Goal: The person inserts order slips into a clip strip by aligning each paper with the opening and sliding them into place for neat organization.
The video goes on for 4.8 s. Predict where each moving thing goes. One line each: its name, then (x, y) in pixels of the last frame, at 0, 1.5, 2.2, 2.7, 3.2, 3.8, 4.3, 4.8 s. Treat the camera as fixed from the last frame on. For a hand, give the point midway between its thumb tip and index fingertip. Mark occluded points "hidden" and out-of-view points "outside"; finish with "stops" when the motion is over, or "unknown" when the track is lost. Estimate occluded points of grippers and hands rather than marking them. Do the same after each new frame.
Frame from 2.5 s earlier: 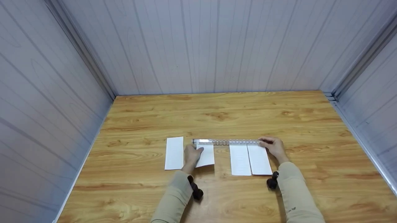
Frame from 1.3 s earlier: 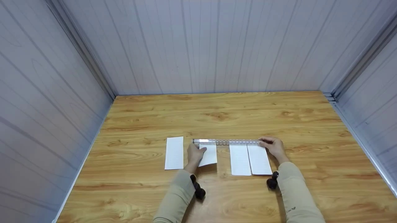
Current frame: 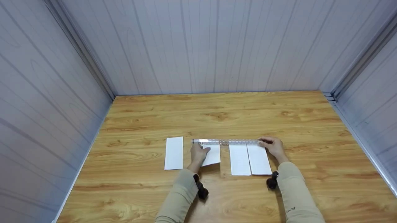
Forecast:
white paper order slip: (211, 154) (216, 154) (219, 154) (220, 154) stops
left hand: (204, 145) (208, 146) (211, 147) (212, 147) (213, 146) (214, 146) (214, 148) (214, 143)

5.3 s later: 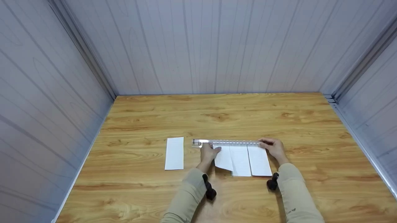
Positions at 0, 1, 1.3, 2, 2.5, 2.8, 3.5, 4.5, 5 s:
left hand: (215, 147) (206, 146) (201, 144) (185, 143) (174, 144) stops

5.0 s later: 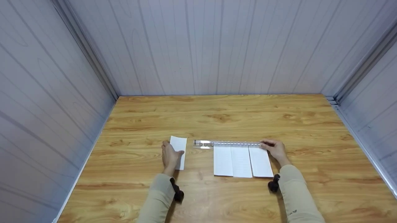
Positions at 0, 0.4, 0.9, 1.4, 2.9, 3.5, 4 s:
white paper order slip: (178, 153) (179, 153) (179, 152) (179, 150) (189, 155) (192, 158) (196, 160)
left hand: (174, 146) (174, 145) (174, 144) (174, 142) (182, 148) (188, 151) (190, 153)

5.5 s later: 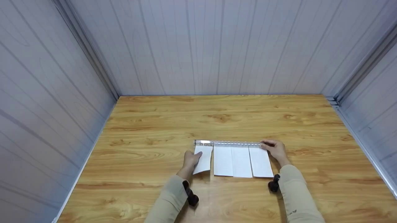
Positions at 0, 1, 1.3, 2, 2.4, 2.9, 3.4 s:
left hand: (198, 153) (200, 150) (200, 150) (199, 149) (200, 150) (194, 152) (188, 148)

